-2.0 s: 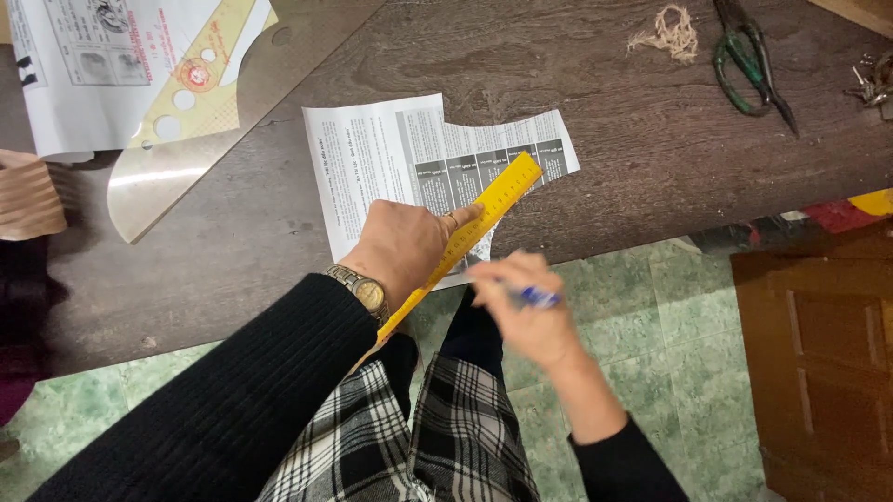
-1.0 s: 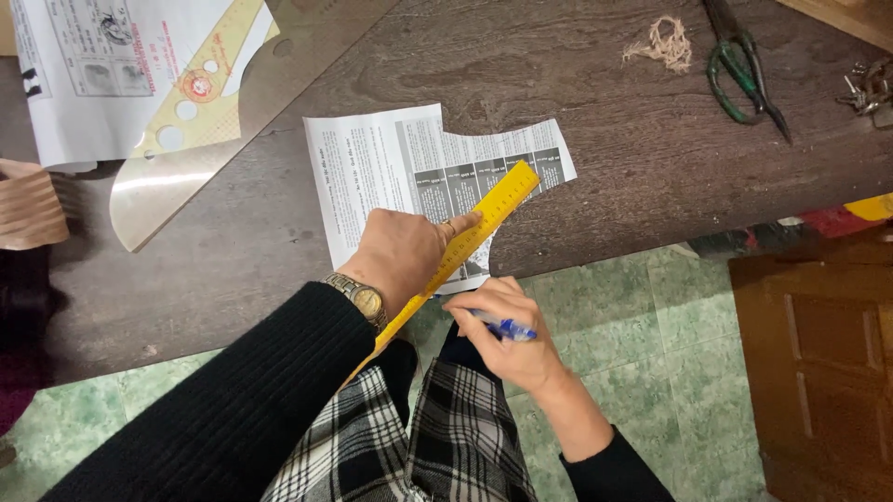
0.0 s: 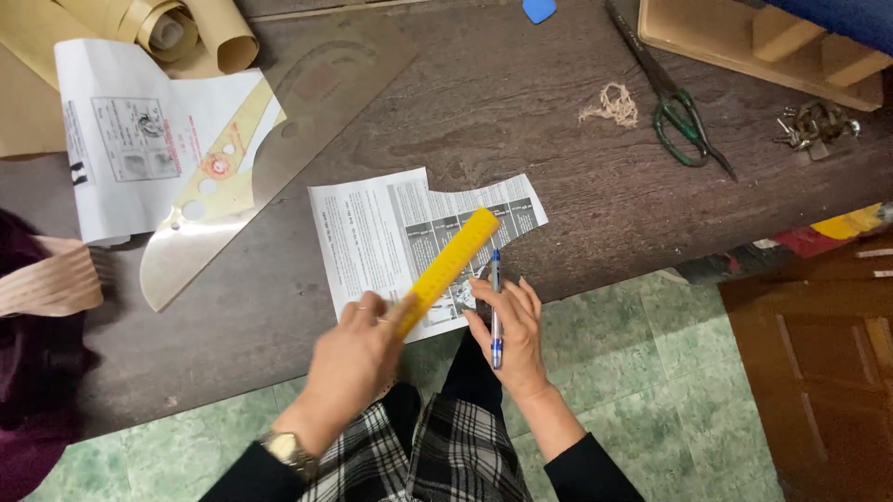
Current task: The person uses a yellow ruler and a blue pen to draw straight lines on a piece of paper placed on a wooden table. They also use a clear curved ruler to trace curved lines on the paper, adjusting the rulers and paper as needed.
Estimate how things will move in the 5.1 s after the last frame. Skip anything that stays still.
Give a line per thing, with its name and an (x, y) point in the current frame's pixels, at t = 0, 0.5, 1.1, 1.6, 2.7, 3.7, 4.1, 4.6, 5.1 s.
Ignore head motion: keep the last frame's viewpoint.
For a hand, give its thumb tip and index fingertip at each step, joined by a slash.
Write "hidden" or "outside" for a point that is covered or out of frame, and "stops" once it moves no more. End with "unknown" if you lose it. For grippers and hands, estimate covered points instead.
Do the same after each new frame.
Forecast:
yellow straight ruler: (395, 328) (254, 294) (254, 294) (254, 294) (254, 294) (252, 303) (270, 311) (284, 283) (326, 258)
blue ballpoint pen: (497, 308) (497, 309) (567, 244) (589, 141) (590, 116) (547, 166) (562, 144) (478, 142) (577, 91)
printed paper pattern piece with dark panels: (413, 254) (413, 254) (438, 220) (461, 143) (480, 147) (464, 126) (466, 127) (468, 98) (496, 23)
left hand: (389, 338)/(411, 293) (350, 339)/(378, 305) (380, 292)/(405, 266) (406, 237)/(433, 199) (389, 232)/(436, 188) (294, 248)/(239, 229) (302, 256)/(266, 262) (311, 225)/(296, 217) (359, 194)/(345, 183)
right hand: (465, 313)/(473, 294) (465, 312)/(470, 294) (546, 234)/(542, 214) (568, 145)/(564, 122) (568, 119)/(569, 98) (521, 180)/(525, 151) (529, 151)/(535, 129) (457, 161)/(452, 135) (541, 103)/(557, 81)

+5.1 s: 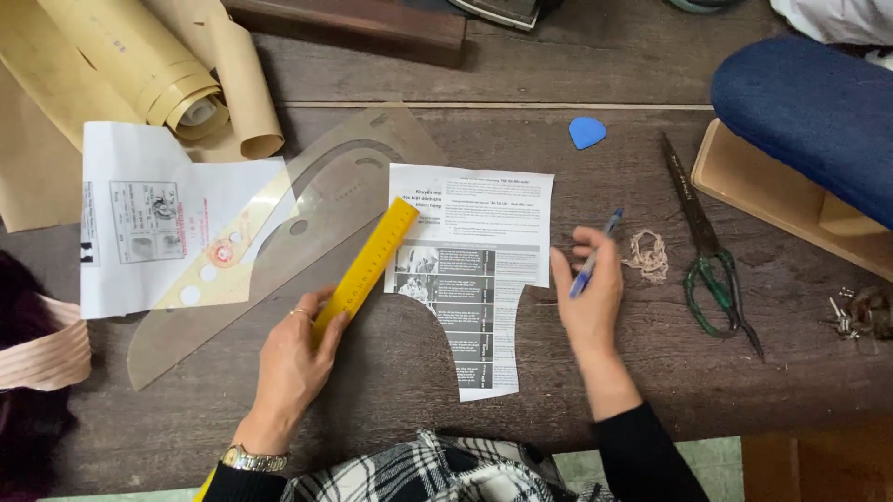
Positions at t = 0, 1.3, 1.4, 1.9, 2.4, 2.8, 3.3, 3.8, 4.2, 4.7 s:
yellow straight ruler: (308, 349) (282, 348) (280, 343) (277, 329) (274, 322) (273, 322) (269, 324) (267, 325) (264, 327) (282, 128)
blue ballpoint pen: (596, 254) (536, 227) (522, 217) (523, 219) (522, 217) (523, 217) (521, 218) (519, 218) (513, 218) (522, 256)
left hand: (343, 317)/(335, 295) (369, 286)/(369, 260) (369, 279)/(371, 253) (368, 273)/(373, 247) (367, 271)/(371, 243) (366, 270)/(372, 241) (366, 270)/(372, 245) (367, 272)/(373, 245) (364, 272)/(370, 246) (253, 38)/(232, 55)
right hand: (554, 255)/(577, 236) (525, 224)/(514, 204) (512, 214)/(499, 196) (496, 213)/(499, 208) (500, 212)/(499, 205) (501, 212)/(500, 206) (497, 212)/(497, 207) (496, 211)/(494, 208) (490, 213)/(488, 206) (495, 250)/(488, 229)

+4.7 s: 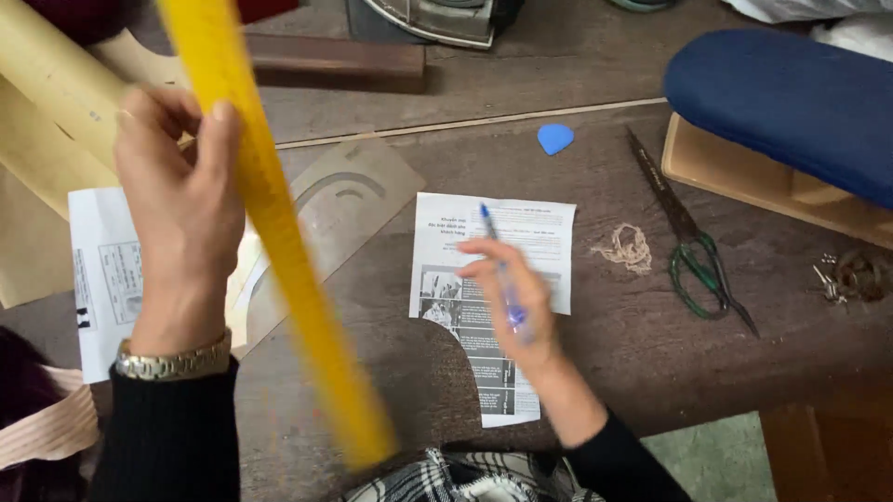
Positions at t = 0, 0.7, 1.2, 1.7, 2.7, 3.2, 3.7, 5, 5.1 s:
yellow straight ruler: (258, 181) (554, 238) (511, 333) (395, 358) (377, 333) (371, 331) stops
blue ballpoint pen: (504, 272) (639, 351) (601, 345) (478, 352) (581, 345) stops
printed paper pattern piece with dark panels: (493, 287) (489, 288) (466, 302) stops
left hand: (219, 106)/(202, 124) (427, 209)/(427, 183) (352, 366)/(331, 383) (367, 377)/(366, 346) (357, 345)/(361, 326) stops
right hand: (477, 270)/(468, 251) (604, 347)/(622, 315) (579, 355)/(571, 327) (463, 364)/(450, 337) (542, 344)/(569, 319) (542, 342)/(562, 320) stops

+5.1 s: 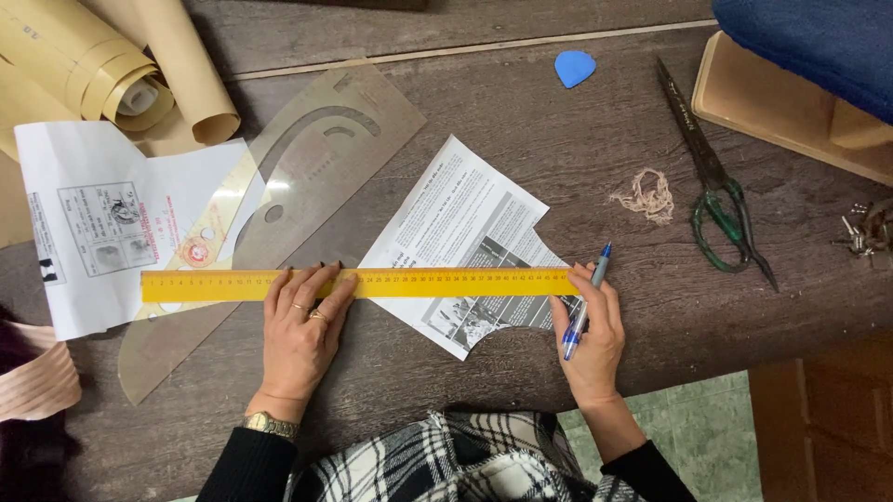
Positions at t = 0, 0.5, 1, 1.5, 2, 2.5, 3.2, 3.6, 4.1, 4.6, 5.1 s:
blue ballpoint pen: (587, 303) (588, 301) (588, 300) (589, 301) (586, 300) (586, 297) (441, 258) (397, 262) (448, 260) (573, 256) (586, 252)
left hand: (350, 298)/(356, 279) (350, 298)/(356, 279) (350, 296)/(358, 278) (351, 296)/(357, 279) (351, 295)/(357, 279) (347, 297)/(359, 281) (418, 348)/(387, 290) (438, 370)/(419, 301) (436, 369)/(424, 288) stops
right hand: (551, 297)/(568, 275) (552, 297)/(569, 276) (552, 296)/(569, 275) (553, 297)/(567, 276) (553, 295)/(567, 274) (553, 295)/(566, 276) (414, 262)/(401, 254) (376, 267)/(366, 259) (423, 265)/(414, 262) (556, 263)/(546, 259) (565, 260)/(556, 255)

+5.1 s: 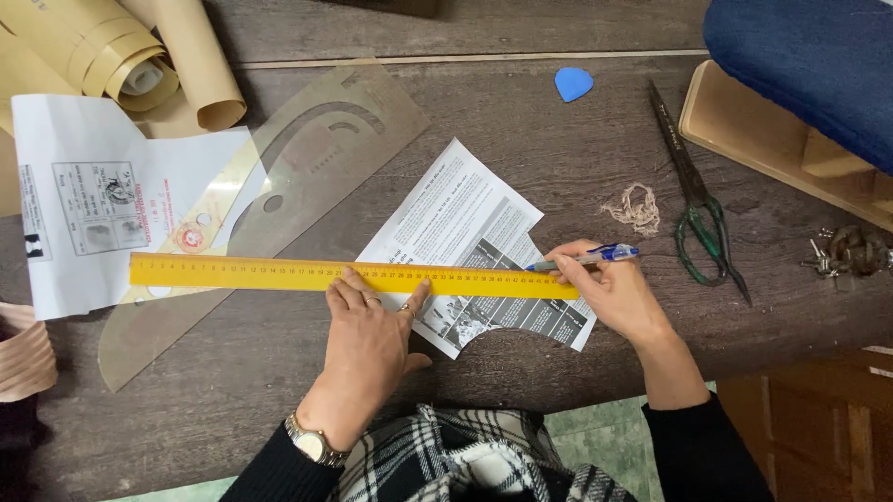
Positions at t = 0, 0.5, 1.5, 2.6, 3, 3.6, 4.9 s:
yellow straight ruler: (357, 278) (358, 280) (361, 281) (266, 199) stops
blue ballpoint pen: (582, 258) (491, 250) (613, 246) (632, 299) (646, 301) (635, 297) (594, 237)
printed paper pattern piece with dark panels: (465, 255) (465, 255) (465, 255) (465, 255) (443, 206) (462, 235) (463, 212)
left hand: (428, 366)/(423, 283) (429, 366)/(423, 285) (366, 314)/(362, 272) (403, 200)/(382, 192) (370, 206)/(361, 223) (432, 320)/(407, 350) (446, 230)/(445, 192)
right hand: (562, 265)/(552, 260) (465, 259)/(460, 256) (584, 236)/(575, 230) (614, 287)/(612, 274) (627, 288)/(631, 272) (620, 288)/(619, 267) (571, 229)/(569, 213)

